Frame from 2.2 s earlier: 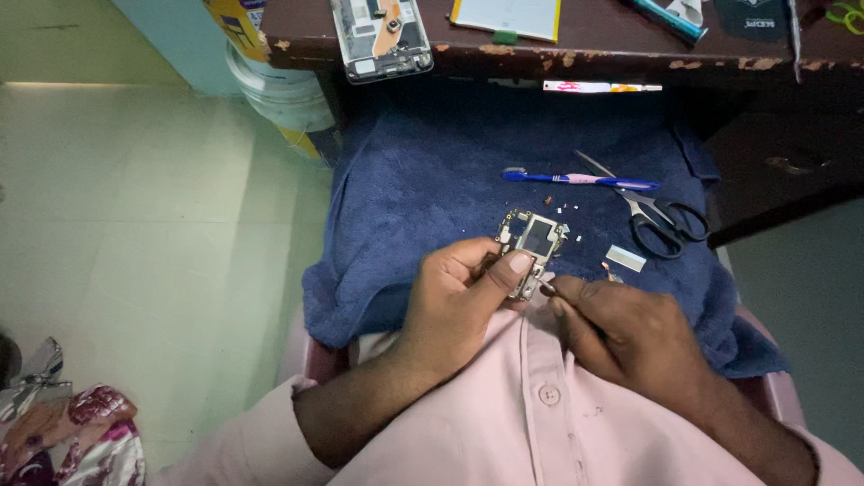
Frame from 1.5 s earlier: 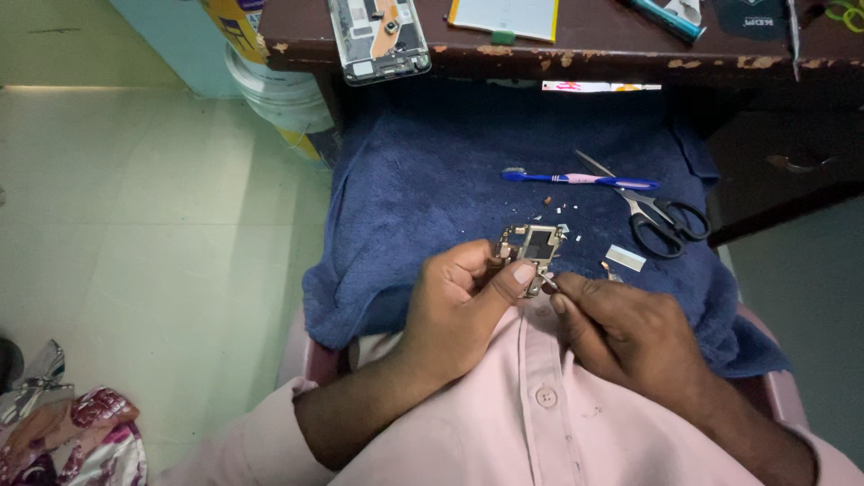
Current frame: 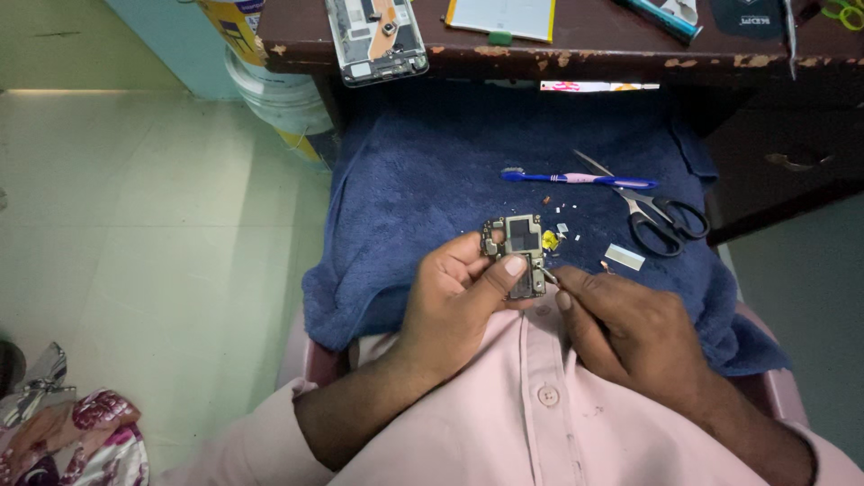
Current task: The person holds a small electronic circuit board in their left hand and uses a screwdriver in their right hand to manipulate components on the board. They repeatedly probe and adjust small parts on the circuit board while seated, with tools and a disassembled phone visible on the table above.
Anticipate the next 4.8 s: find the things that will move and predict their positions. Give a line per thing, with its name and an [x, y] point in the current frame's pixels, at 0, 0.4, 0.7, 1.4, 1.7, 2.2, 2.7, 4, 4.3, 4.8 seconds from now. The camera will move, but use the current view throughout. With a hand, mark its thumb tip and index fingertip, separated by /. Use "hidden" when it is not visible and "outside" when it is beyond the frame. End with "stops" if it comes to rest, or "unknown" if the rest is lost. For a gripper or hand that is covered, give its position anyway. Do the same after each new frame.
left hand: [516, 259]/[534, 248] [513, 255]/[531, 254] [512, 257]/[530, 247] [516, 256]/[527, 252] [518, 264]/[527, 270] [517, 262]/[532, 245] [529, 276]/[515, 218] [523, 277]/[521, 224] [520, 273]/[523, 229] [524, 276]/[525, 231]

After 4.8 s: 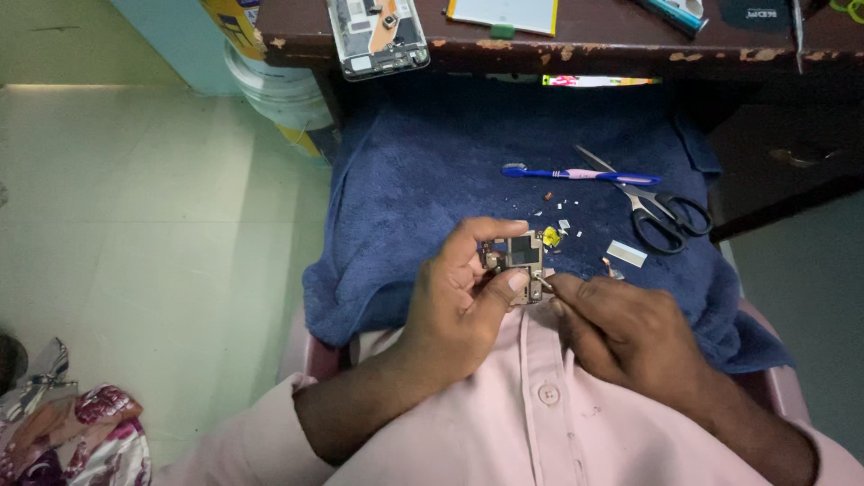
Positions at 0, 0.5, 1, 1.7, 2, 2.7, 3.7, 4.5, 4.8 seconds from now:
orange and black screwdriver: [555, 290] [559, 284] [561, 285] [562, 289] [560, 292] [574, 285] [555, 281] [569, 285] [562, 281]
left hand: [525, 275]/[526, 230] [523, 267]/[529, 232] [520, 269]/[516, 248] [528, 262]/[536, 274] [526, 264]/[531, 279] [507, 250]/[528, 245] [516, 264]/[523, 250] [515, 266]/[523, 257] [510, 266]/[507, 253]
right hand: [565, 314]/[556, 277] [564, 305]/[559, 272] [565, 304]/[557, 268] [560, 310]/[572, 297] [555, 309]/[570, 305] [569, 302]/[580, 282] [563, 301]/[563, 270] [568, 302]/[577, 269] [564, 298]/[567, 266]

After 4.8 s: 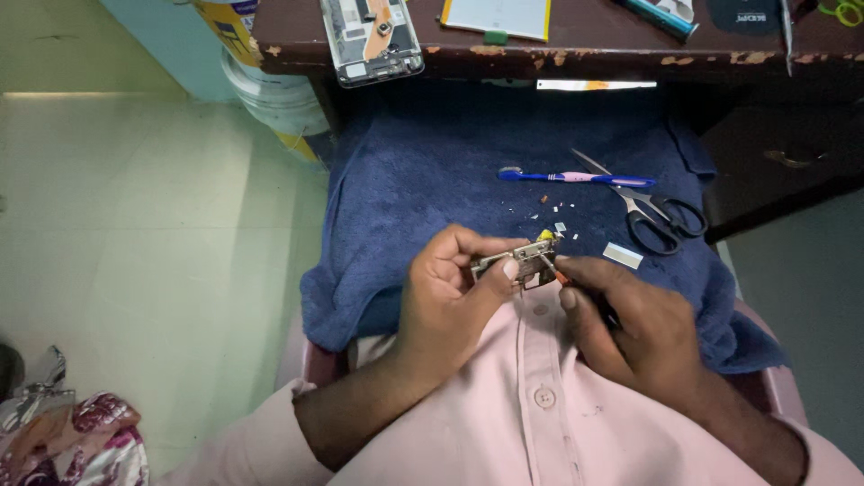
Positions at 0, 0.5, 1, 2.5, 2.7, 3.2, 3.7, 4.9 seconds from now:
small circuit board: [516, 263] [502, 252] [511, 244] [517, 263] [515, 262] [517, 270] stops
orange and black screwdriver: [563, 279] [560, 281] [559, 281] [561, 284] [561, 284] [560, 288] [556, 297] [556, 297]
left hand: [511, 265]/[508, 252] [515, 263]/[521, 249] [514, 264]/[525, 246] [523, 268]/[537, 267] [522, 269]/[536, 270] [526, 275]/[536, 278] [522, 278]/[533, 278] [525, 276]/[528, 272]
right hand: [565, 297]/[568, 265] [564, 303]/[561, 264] [563, 303]/[562, 266] [567, 302]/[557, 261] [568, 299]/[558, 264] [565, 307]/[560, 269] [566, 317]/[556, 272] [567, 321]/[557, 278]

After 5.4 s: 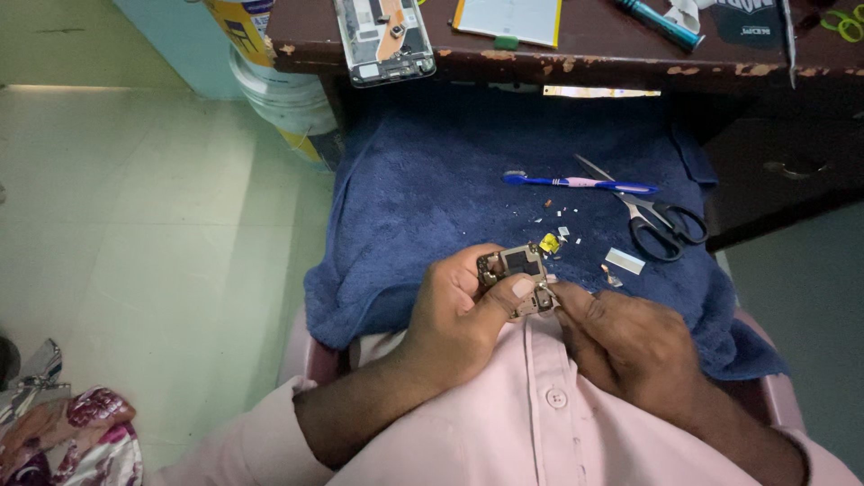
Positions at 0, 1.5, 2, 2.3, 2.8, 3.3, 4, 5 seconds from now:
small circuit board: [518, 281] [533, 255] [532, 250] [535, 255] [543, 261] [554, 271] [506, 246] [516, 278]
orange and black screwdriver: [556, 301] [552, 293] [557, 291] [554, 294] [558, 296] [553, 310] [579, 286] [571, 283]
left hand: [527, 282]/[532, 282] [521, 267]/[536, 249] [523, 285]/[530, 247] [525, 279]/[538, 249] [528, 272]/[532, 291] [532, 267]/[542, 292] [516, 261]/[510, 242] [530, 286]/[504, 248]
right hand: [564, 321]/[560, 283] [564, 319]/[552, 274] [563, 312]/[555, 274] [562, 317]/[553, 276] [564, 319]/[566, 288] [554, 326]/[561, 303] [576, 305]/[573, 278] [570, 303]/[565, 268]

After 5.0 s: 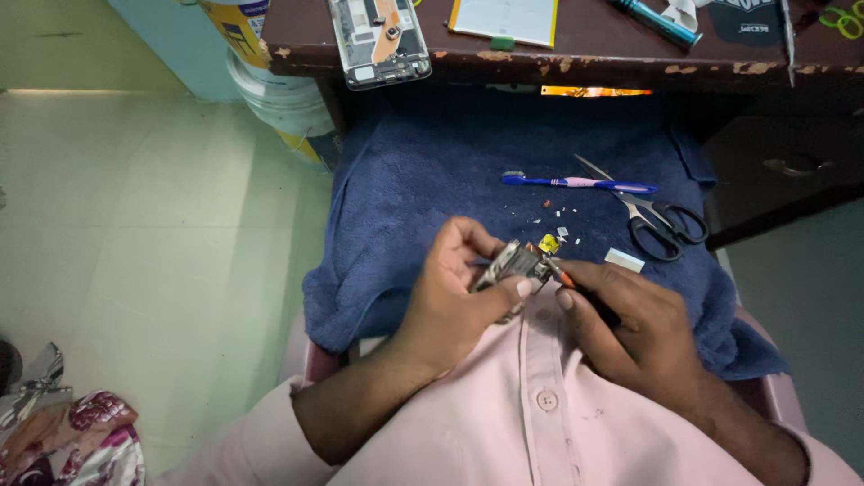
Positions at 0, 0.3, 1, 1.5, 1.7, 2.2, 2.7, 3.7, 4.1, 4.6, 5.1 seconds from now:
small circuit board: [512, 275] [498, 274] [526, 275] [526, 275] [524, 278] [527, 288] [530, 293] [526, 296] [527, 299] [527, 301] [533, 289]
orange and black screwdriver: [566, 279] [568, 280] [548, 289] [548, 292] [549, 297] [547, 301] [555, 297] [547, 306] [548, 309] [548, 309] [555, 296]
left hand: [525, 283]/[500, 245] [508, 260]/[526, 239] [522, 218]/[535, 228] [533, 220]/[555, 231] [525, 207]/[556, 238] [531, 200]/[547, 254] [503, 184]/[541, 250] [485, 196]/[545, 263] [479, 196]/[543, 265] [490, 196]/[546, 267] [510, 209]/[559, 247]
right hand: [566, 299]/[560, 265] [571, 301]/[563, 259] [552, 318]/[551, 275] [560, 318]/[554, 279] [561, 323]/[555, 285] [554, 329]/[559, 296] [559, 321]/[569, 294] [552, 334]/[558, 310] [548, 336]/[557, 312] [545, 336]/[551, 309] [551, 316]/[558, 285]

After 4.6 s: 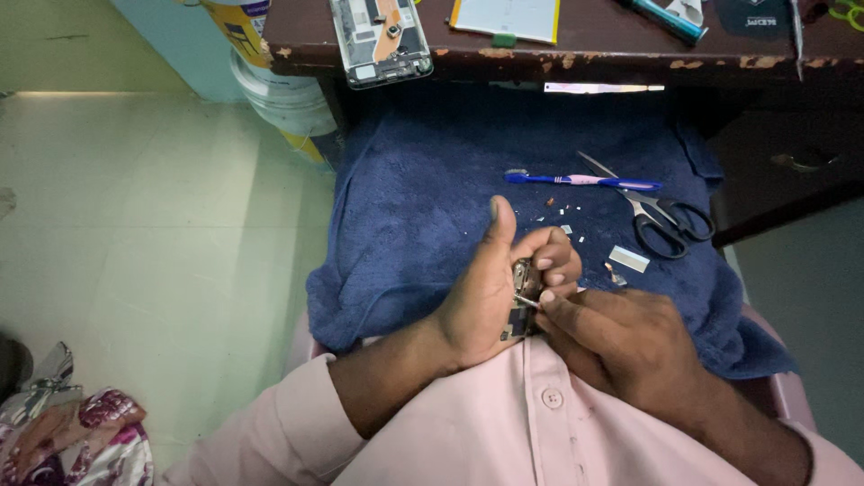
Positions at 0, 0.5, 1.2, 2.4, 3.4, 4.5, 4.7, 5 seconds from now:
small circuit board: [521, 300] [527, 288] [532, 250] stops
orange and black screwdriver: [543, 308] [550, 295] [566, 270] stops
left hand: [484, 195]/[540, 266] [504, 208]/[553, 245] [535, 257]/[547, 227] [536, 255]/[547, 240] stops
right hand: [540, 335]/[546, 308] [547, 315]/[553, 283] [574, 293]/[572, 261] stops

